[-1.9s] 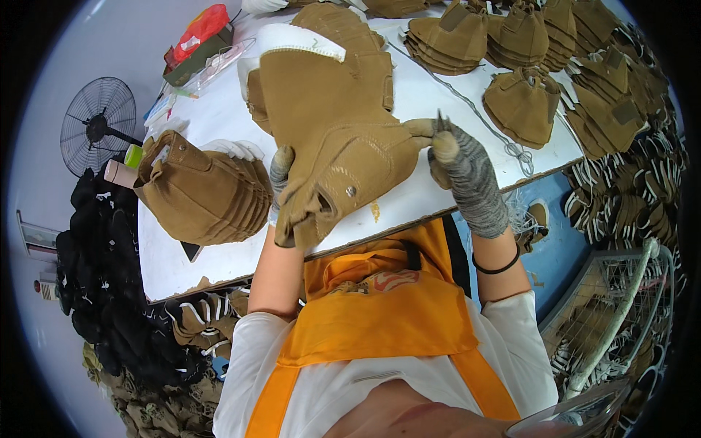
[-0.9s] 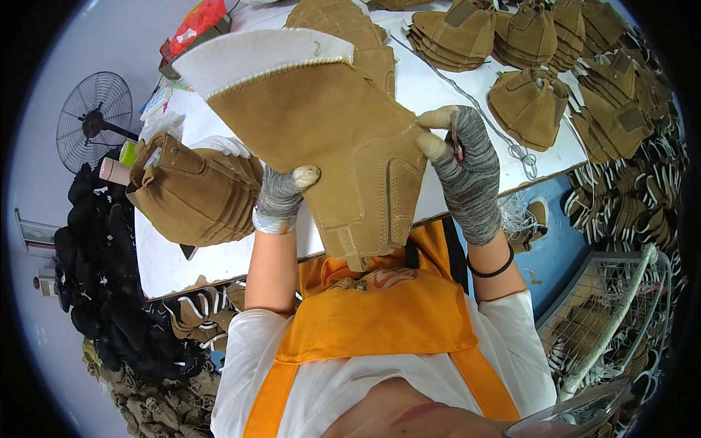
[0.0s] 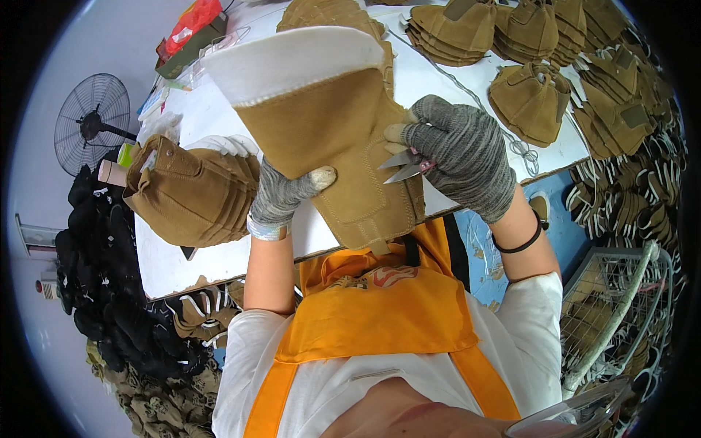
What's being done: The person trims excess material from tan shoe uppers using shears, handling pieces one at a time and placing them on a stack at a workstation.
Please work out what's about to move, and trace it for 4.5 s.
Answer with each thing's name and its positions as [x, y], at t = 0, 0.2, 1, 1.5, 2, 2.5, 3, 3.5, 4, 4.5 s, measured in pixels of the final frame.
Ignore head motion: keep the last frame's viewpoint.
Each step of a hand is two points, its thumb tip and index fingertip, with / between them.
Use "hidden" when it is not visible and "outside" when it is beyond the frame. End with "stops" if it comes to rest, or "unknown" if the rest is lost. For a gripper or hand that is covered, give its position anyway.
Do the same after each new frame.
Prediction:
thread shears with pink handle: [410, 165] [396, 165] [430, 125] [414, 126] [438, 127] [428, 124] [412, 156] [409, 143] [433, 126] [448, 114]
tan shoe upper with white trim: [334, 142] [335, 143] [331, 130] [334, 128] [313, 135] [316, 135] [319, 133] [319, 129] [326, 130] [334, 131]
left hand: [331, 175]/[314, 126] [338, 177]/[315, 125] [322, 164]/[321, 123] [341, 164]/[324, 123] [306, 177]/[291, 128] [305, 180]/[300, 135] [307, 181]/[309, 136] [313, 169]/[315, 124] [309, 164]/[321, 124] [304, 161]/[325, 122]
right hand: [416, 149]/[398, 135] [404, 149]/[398, 143] [409, 141]/[404, 108] [409, 135]/[409, 110] [421, 129]/[415, 100] [425, 135]/[417, 93] [423, 133]/[412, 121] [411, 146]/[405, 123] [412, 146]/[411, 95] [415, 132]/[408, 97]

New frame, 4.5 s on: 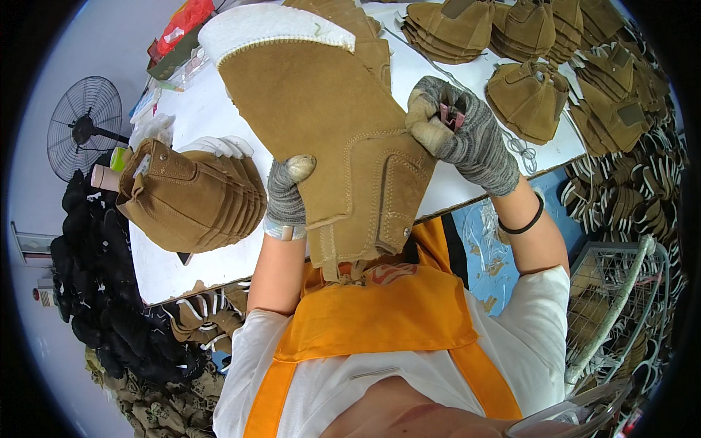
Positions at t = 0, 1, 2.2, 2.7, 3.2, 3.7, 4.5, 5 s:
thread shears with pink handle: [450, 114] [418, 134] [438, 135] [403, 143] [394, 145] [451, 129] hidden hidden
tan shoe upper with white trim: [334, 131] [331, 138] hidden [337, 135] [341, 138] [382, 134] [139, 149] [184, 161]
right hand: [417, 131]/[409, 96] [422, 150]/[404, 108] [438, 152]/[416, 120] [421, 151]/[399, 130] [419, 156]/[394, 133] [440, 140]/[437, 118] [178, 96]/[179, 106] [235, 140]/[242, 140]

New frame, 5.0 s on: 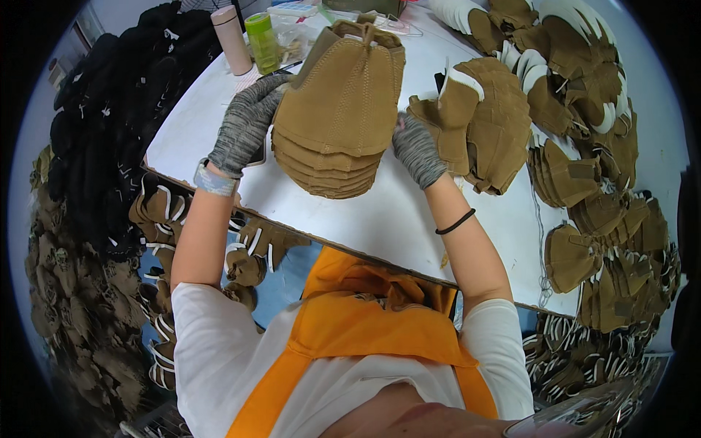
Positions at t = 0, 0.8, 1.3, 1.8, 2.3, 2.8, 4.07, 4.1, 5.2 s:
thread shears with pink handle: hidden [497, 117] [462, 161] [549, 216] [558, 233] [572, 254] [557, 280] [558, 278] [545, 237]
tan shoe upper with white trim: [342, 93] [361, 105] stops
tan shoe upper with white trim: [449, 118] [442, 126] [429, 112] [476, 178] [500, 186] [530, 190] [472, 168] [475, 170] [478, 166]
tan shoe upper with white trim: hidden hidden hidden [428, 170] [466, 175] [524, 217] stops
left hand: [289, 97]/[293, 82] [370, 89]/[347, 42] [407, 166]/[389, 97] [437, 155]/[444, 151] [454, 170]/[450, 160] [478, 202]/[481, 160] [468, 189]/[471, 162] [471, 191]/[474, 163] [456, 150]/[477, 152]
right hand: [389, 120]/[388, 125] [475, 122]/[477, 101] [461, 157]/[459, 138] [538, 208]/[535, 193] [550, 229]/[547, 215] [568, 240]/[569, 231] [549, 285]/[540, 283] [549, 277]/[537, 275] [538, 229]/[518, 227]

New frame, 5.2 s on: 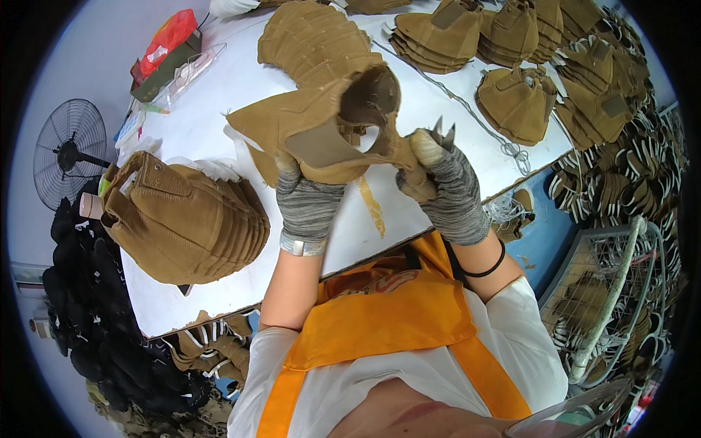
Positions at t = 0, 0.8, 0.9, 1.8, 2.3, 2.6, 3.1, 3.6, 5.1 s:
thread shears with pink handle: [444, 135] [451, 124] [464, 137] [484, 153] [495, 163] [445, 136] [432, 141] [452, 145] [468, 158]
tan shoe upper with white trim: [323, 126] [355, 136] [360, 137] [335, 125] [344, 136] [343, 141] [344, 138] [341, 140] [355, 152]
left hand: [272, 150]/[307, 117] [344, 183]/[345, 146] [351, 184]/[347, 152] [297, 150]/[304, 121] [284, 160]/[297, 127] [292, 162]/[300, 129] [297, 161]/[304, 128] [289, 161]/[308, 130] [298, 152]/[318, 124]
right hand: [423, 138]/[403, 153] [437, 138]/[432, 124] [446, 143]/[442, 126] [424, 182]/[438, 152] [517, 144]/[475, 147] [451, 145]/[447, 122] [437, 151]/[432, 127] [440, 144]/[435, 120] [461, 164]/[448, 142]

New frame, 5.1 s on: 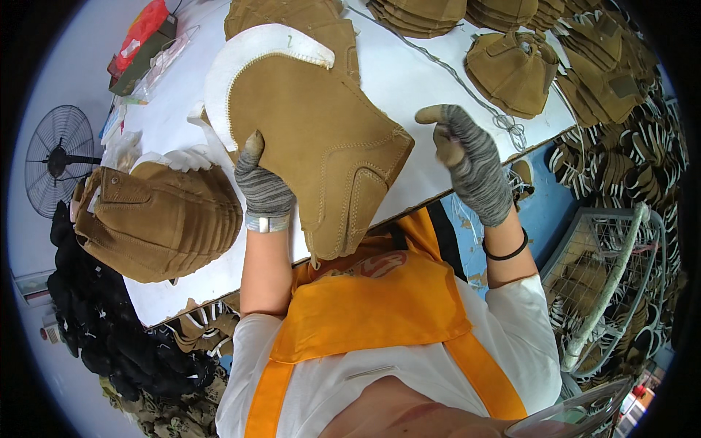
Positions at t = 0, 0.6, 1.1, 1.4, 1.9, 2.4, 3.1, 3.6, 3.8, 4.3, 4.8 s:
thread shears with pink handle: [447, 136] [404, 143] [405, 151] [422, 144] [440, 135] [426, 128] [391, 123] [366, 157] [371, 157] [360, 160] [412, 143]
tan shoe upper with white trim: [318, 131] [312, 130] [315, 134] [318, 134] [318, 135] [324, 126] [307, 141] [301, 134] [303, 134] [322, 148] [322, 143]
left hand: [252, 139]/[277, 104] [257, 138]/[278, 107] [260, 139]/[285, 107] [260, 139]/[287, 108] [257, 139]/[285, 108] [271, 130]/[295, 103] [284, 153]/[296, 117] [303, 166]/[299, 126] [312, 166]/[296, 123] [302, 159]/[329, 123] [296, 154]/[318, 117]
right hand: [435, 144]/[425, 116] [405, 159]/[396, 114] [410, 163]/[395, 129] [424, 161]/[405, 122] [436, 143]/[419, 114] [387, 146]/[391, 138] [387, 137]/[389, 97] [379, 178]/[376, 135] [384, 177]/[379, 135] [377, 175]/[362, 141] [373, 155]/[371, 129]

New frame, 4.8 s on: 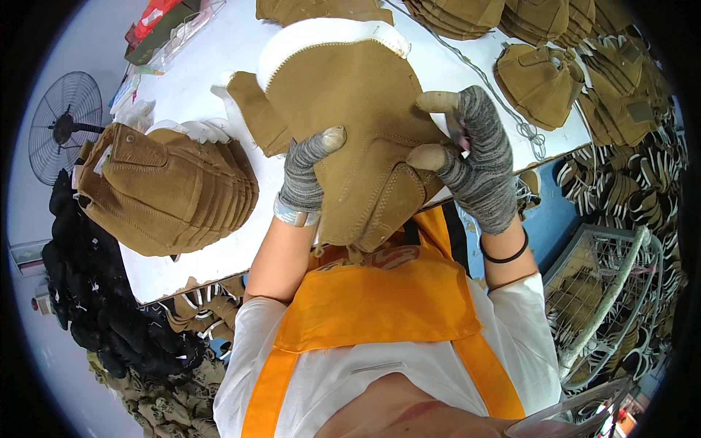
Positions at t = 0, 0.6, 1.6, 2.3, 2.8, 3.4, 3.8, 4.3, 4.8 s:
thread shears with pink handle: [458, 136] [400, 164] [449, 134] [428, 108] [384, 132] [417, 93] [408, 98] [386, 111] [383, 112]
tan shoe upper with white trim: [359, 126] [354, 120] [344, 115] [332, 107] [333, 108] [330, 106] [328, 103] [326, 113] [352, 129]
left hand: [334, 133]/[355, 100] [353, 130]/[356, 100] [340, 131]/[339, 93] [338, 126]/[330, 91] [338, 129]/[338, 101] [341, 124]/[326, 89] [329, 126]/[320, 89] [326, 123]/[336, 86] [325, 119]/[354, 93]
right hand: [418, 142]/[420, 116] [410, 149]/[395, 142] [435, 133]/[424, 107] [408, 119]/[421, 109] [397, 129]/[386, 119] [391, 112]/[405, 93] [403, 115]/[409, 84] [408, 124]/[382, 81] [416, 116]/[368, 86]

